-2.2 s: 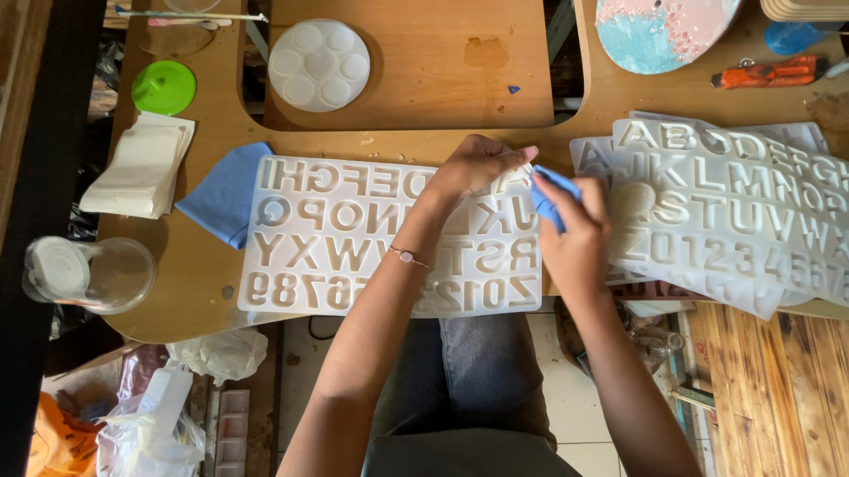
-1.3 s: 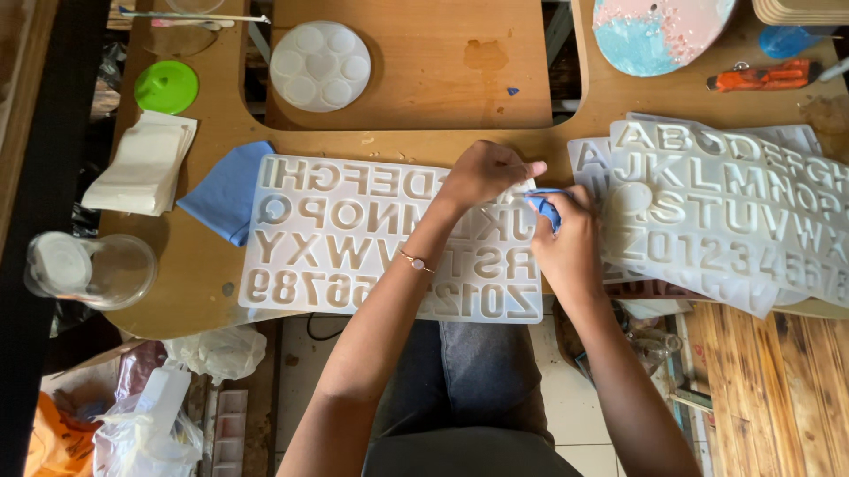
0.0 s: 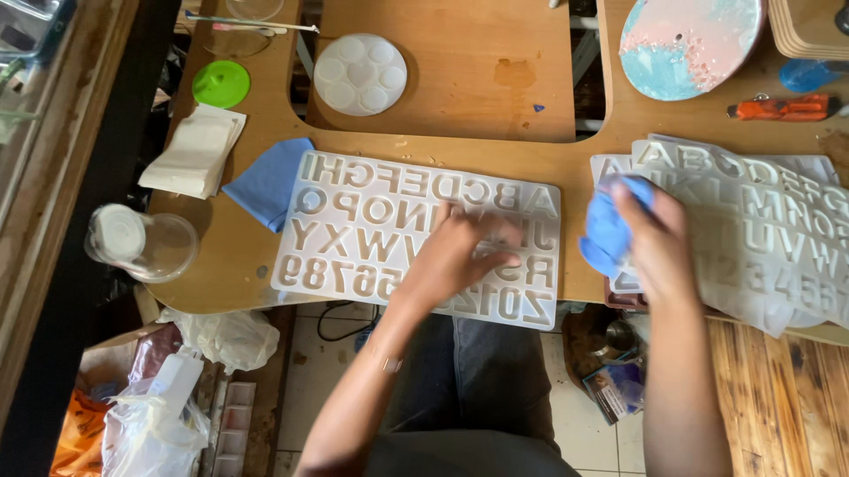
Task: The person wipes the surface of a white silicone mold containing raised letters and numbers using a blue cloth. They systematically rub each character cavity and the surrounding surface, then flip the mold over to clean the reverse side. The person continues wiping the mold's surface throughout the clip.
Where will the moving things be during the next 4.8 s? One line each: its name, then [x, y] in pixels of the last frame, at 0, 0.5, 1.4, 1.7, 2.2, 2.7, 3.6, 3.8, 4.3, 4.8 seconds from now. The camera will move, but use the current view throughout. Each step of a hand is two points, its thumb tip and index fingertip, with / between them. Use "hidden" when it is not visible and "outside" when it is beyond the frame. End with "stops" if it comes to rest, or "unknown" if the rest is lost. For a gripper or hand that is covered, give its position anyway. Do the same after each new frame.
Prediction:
white silicone alphabet and number mold: [418, 240] [439, 234] [490, 226] [489, 225] [492, 225] [495, 227] [493, 222] [496, 225] [490, 221] [498, 219]
crumpled blue cloth: [612, 225] [585, 344] [668, 256] [632, 273] [500, 246] [533, 261] [375, 204] [365, 204] [391, 203] [390, 222]
left hand: [509, 259]/[517, 236] [257, 291]/[296, 308] [343, 264]/[346, 257] [344, 233]/[340, 251] [349, 232]/[346, 240] [350, 229]/[348, 241] [353, 209]/[365, 200] [352, 213]/[365, 201] stops
right hand: [608, 193]/[599, 197] [562, 300]/[572, 330] [645, 246]/[649, 249] [622, 252]/[655, 231] [517, 233]/[526, 231] [535, 270]/[545, 262] [387, 203]/[366, 208] [383, 199]/[365, 215] [409, 211]/[387, 211] [400, 231]/[391, 232]

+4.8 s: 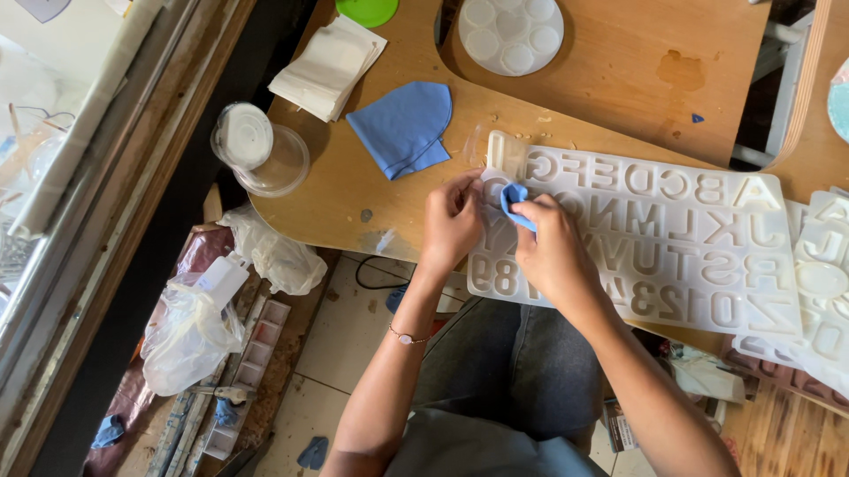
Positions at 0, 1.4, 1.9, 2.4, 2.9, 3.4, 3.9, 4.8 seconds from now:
crumpled blue cloth: [517, 204] [500, 205] [536, 210] [558, 203] [523, 186] [540, 194] [535, 205] [563, 207]
left hand: [476, 184]/[489, 174] [474, 188]/[475, 152] [472, 186]/[465, 148] [494, 172]/[499, 173] [489, 173]/[499, 187] [492, 172]/[500, 187] [488, 170]/[498, 183] [484, 165]/[494, 168]
right hand: [525, 217]/[513, 214] [508, 216]/[490, 211] [523, 196]/[515, 196] [555, 189]/[542, 188] [536, 184]/[509, 191] [547, 197]/[527, 195] [547, 216]/[525, 206] [559, 198]/[548, 193]

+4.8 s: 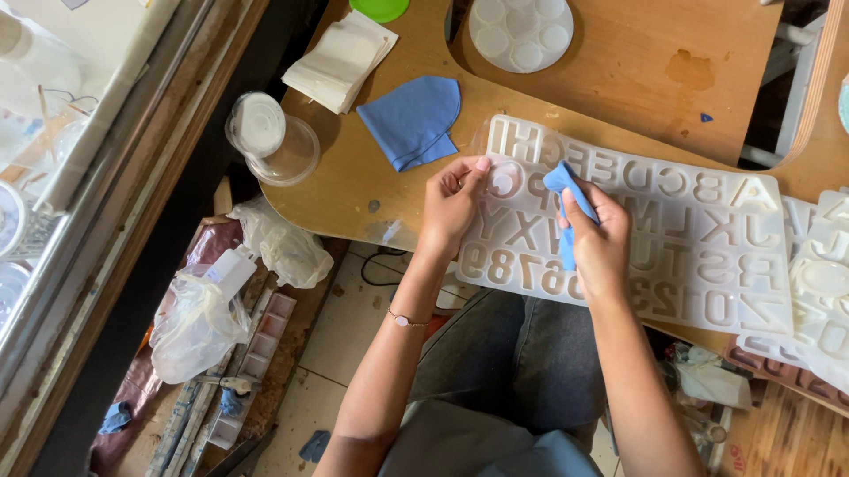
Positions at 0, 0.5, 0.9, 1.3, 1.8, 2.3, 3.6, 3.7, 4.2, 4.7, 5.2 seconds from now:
crumpled blue cloth: [568, 199] [557, 196] [528, 204] [518, 202] [523, 204] [520, 187] [503, 196] [504, 195] [506, 189] [539, 194] [513, 195]
left hand: [490, 156]/[499, 159] [487, 161]/[496, 165] [484, 159]/[494, 163] [488, 160]/[497, 162] [487, 157]/[496, 161] [489, 161]/[492, 176] [488, 158]/[492, 165] [487, 156]/[491, 165] [488, 155]/[493, 164] [483, 201]/[472, 167] [489, 198]/[463, 155]
right hand: [564, 189]/[553, 185] [554, 194]/[545, 186] [532, 212]/[514, 197] [519, 210]/[502, 199] [533, 209]/[508, 202] [529, 190]/[508, 178] [509, 206]/[489, 186] [509, 208]/[488, 191] [509, 192]/[492, 185] [531, 179]/[521, 170] [515, 203]/[496, 186]

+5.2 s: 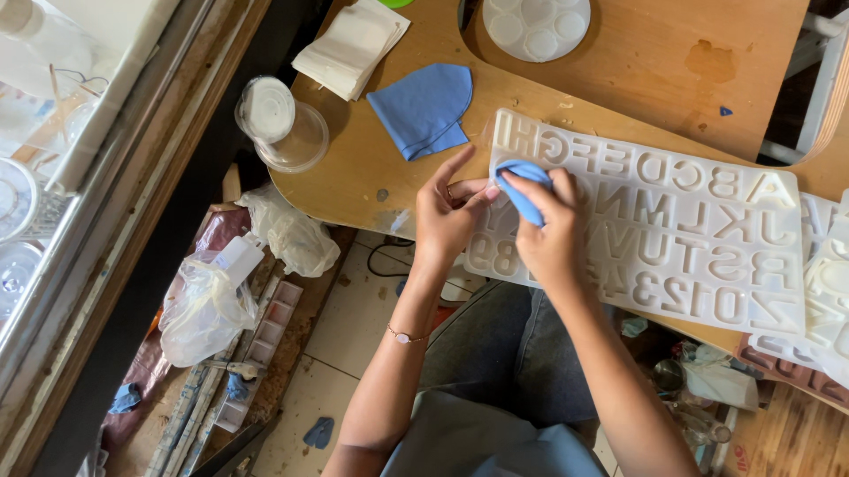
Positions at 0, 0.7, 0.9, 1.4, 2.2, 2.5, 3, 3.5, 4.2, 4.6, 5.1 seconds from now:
crumpled blue cloth: [523, 187] [522, 195] [520, 192] [556, 193] [548, 190] [522, 190] [554, 197] [528, 200] [572, 192] stops
left hand: [498, 189]/[473, 145] [489, 187]/[448, 147] [489, 188]/[447, 147] [498, 189]/[476, 150] [500, 193]/[462, 145] [504, 193]/[461, 141] [503, 190]/[456, 142] [504, 190]/[455, 142] [499, 185]/[479, 150] [491, 178]/[487, 162] [485, 183]/[478, 165]
right hand: [525, 195]/[506, 177] [524, 208]/[502, 188] [525, 201]/[507, 185] [553, 190]/[542, 173] [549, 203]/[525, 188] [529, 207]/[509, 181] [552, 204]/[535, 182] [528, 209]/[512, 195] [570, 187]/[556, 179] [578, 190]/[566, 181] [578, 190]/[567, 183]

